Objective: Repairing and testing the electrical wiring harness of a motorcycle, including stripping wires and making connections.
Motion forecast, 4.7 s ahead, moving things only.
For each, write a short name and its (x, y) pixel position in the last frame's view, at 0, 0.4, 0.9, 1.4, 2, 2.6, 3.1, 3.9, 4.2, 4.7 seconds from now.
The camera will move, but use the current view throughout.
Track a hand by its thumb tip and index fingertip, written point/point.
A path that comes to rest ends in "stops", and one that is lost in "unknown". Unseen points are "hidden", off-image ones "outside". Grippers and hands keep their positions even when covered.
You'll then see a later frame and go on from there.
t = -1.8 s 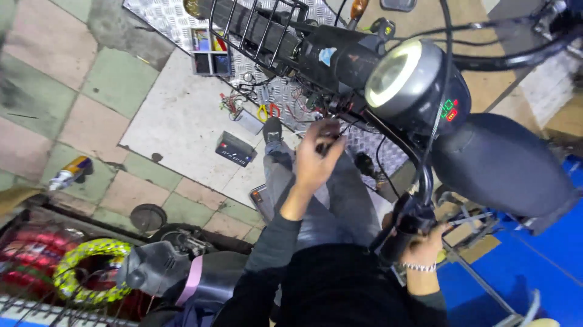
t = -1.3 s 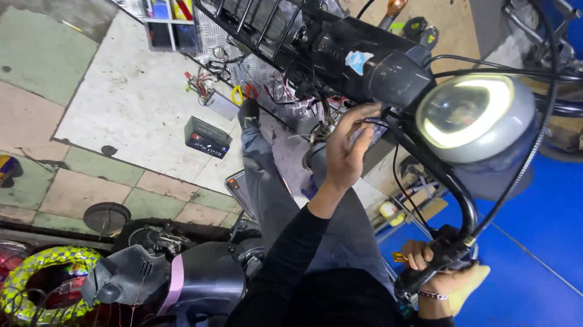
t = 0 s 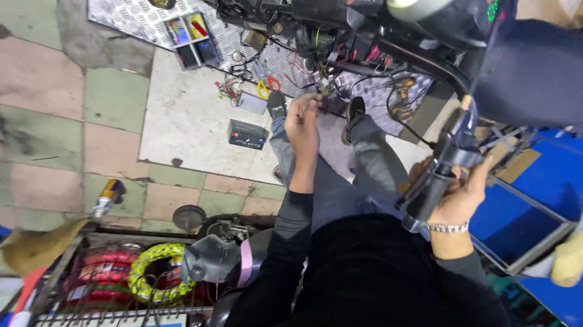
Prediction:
black motorcycle handlebar: (460, 100) (450, 81) (355, 62) (541, 88) (572, 107) (581, 115) outside (562, 116) outside outside
small orange lighter: hidden hidden (455, 183) (476, 119) (489, 117) hidden hidden (521, 174) (503, 243) (339, 314)
left hand: (313, 104)/(315, 96) (337, 106)/(335, 100) (346, 88)/(347, 91) (476, 155)/(464, 134) (534, 142)/(528, 121) (504, 130)/(476, 106) (496, 132)/(459, 112) (524, 153)/(493, 130) (394, 204)/(383, 184) (217, 227)/(215, 215)
right hand: (494, 161)/(449, 158) (507, 137)/(466, 136) (451, 154)/(448, 151) (490, 97)/(484, 67) (487, 118)/(470, 100) (473, 130)/(492, 98) (471, 127)/(485, 102) (516, 178)/(527, 144) (474, 236)/(513, 203) (326, 297)/(337, 277)

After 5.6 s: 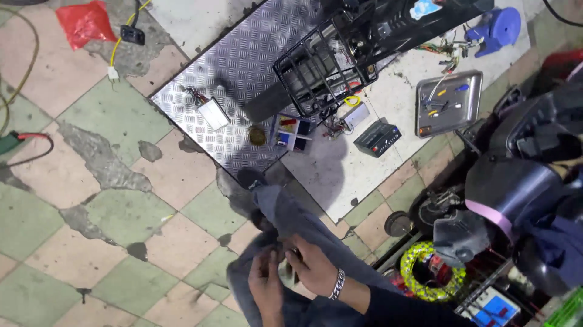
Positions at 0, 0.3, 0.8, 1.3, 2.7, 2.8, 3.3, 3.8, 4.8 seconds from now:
small orange lighter: (293, 251) (294, 247) (469, 201) outside outside outside outside outside hidden
left hand: (274, 257)/(274, 249) (277, 246)/(277, 237) (426, 186)/(423, 180) outside outside outside outside outside outside
right hand: (289, 256)/(280, 241) (286, 248)/(282, 241) (461, 198)/(451, 201) outside outside outside outside outside outside

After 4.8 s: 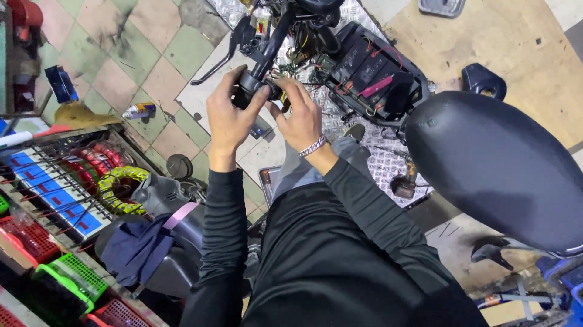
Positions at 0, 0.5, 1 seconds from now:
black motorcycle handlebar: (268, 56) (277, 44) (279, 45)
left hand: (268, 90)/(246, 67) (269, 78)/(252, 59) (264, 79)/(252, 63)

